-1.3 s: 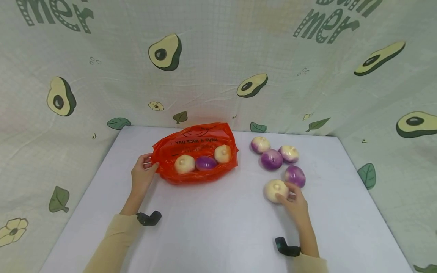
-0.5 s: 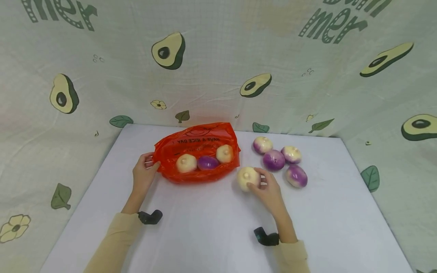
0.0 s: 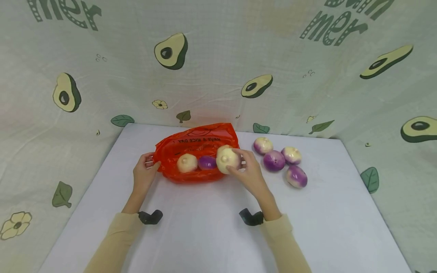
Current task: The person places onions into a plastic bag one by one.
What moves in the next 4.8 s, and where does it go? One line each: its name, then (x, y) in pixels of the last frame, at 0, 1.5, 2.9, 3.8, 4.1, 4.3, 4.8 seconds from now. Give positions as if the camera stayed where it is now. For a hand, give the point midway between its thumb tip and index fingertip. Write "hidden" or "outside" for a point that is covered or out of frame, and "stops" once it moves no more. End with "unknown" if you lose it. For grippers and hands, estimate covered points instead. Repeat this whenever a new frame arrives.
mostly white onion: (227, 159) (205, 148) (204, 142) stops
right hand: (231, 159) (204, 151) (229, 154) (275, 162) (289, 166) (298, 168) (307, 173)

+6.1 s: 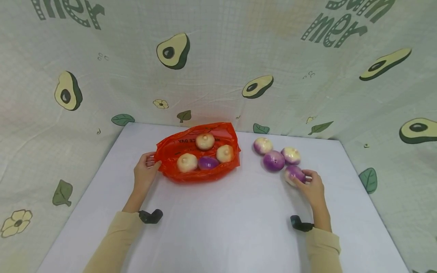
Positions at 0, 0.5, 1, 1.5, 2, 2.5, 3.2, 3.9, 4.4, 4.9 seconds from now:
purple onion: (295, 176) (290, 167) (218, 189) (218, 189) (169, 201) (179, 201) (195, 158) (197, 149) (195, 152) (190, 156)
right hand: (302, 175) (299, 167) (265, 173) (179, 216) (166, 206) (176, 203) (194, 157) (196, 147) (194, 151) (190, 161)

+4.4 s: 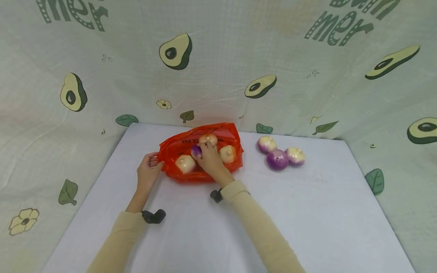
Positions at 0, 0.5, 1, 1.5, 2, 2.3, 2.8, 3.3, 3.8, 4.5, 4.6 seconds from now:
purple onion: (277, 159) (277, 159) (277, 159) (277, 159) (277, 159) (277, 159) (277, 159) (276, 160) (275, 159) (268, 163) (265, 163)
right hand: (196, 151) (193, 161) (190, 158) (208, 151) (240, 147) (254, 149) (275, 153) (284, 157) (283, 157) (275, 159) (272, 161)

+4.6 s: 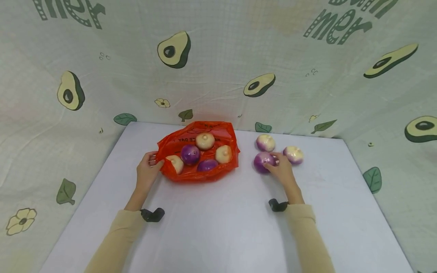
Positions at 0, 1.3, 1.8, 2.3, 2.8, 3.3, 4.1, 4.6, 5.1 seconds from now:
purple onion: (264, 162) (243, 151) (227, 138) (219, 138) (219, 136) (219, 142) stops
right hand: (271, 159) (248, 150) (230, 136) (220, 136) (221, 134) (221, 140) (224, 136) (243, 136) (272, 140)

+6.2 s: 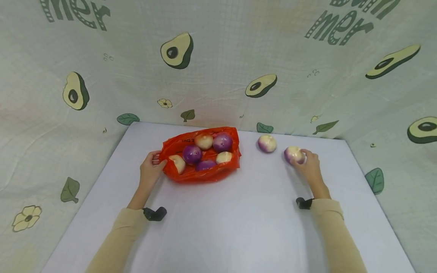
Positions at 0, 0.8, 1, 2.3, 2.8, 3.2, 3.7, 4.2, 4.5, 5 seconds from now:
white and purple onion: (294, 155) (288, 153) (286, 153) (268, 153) (245, 153) (223, 155) (208, 159) (200, 157) (197, 154) (194, 147)
right hand: (302, 157) (293, 152) (292, 152) (272, 155) (247, 156) (224, 158) (207, 160) (199, 156) (196, 153) (193, 147)

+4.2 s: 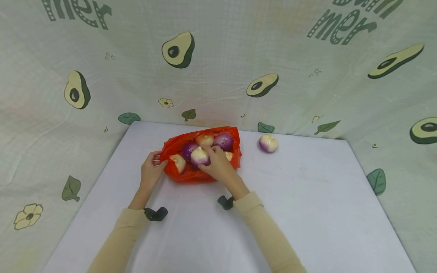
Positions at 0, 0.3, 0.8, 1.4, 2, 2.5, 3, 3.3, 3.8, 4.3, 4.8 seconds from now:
white and purple onion: (201, 157) (198, 153) (194, 147) (193, 152) stops
right hand: (200, 156) (197, 153) (194, 147) (193, 152) (193, 155) (199, 150) (218, 140) (235, 136) (252, 139) (263, 142) (269, 141)

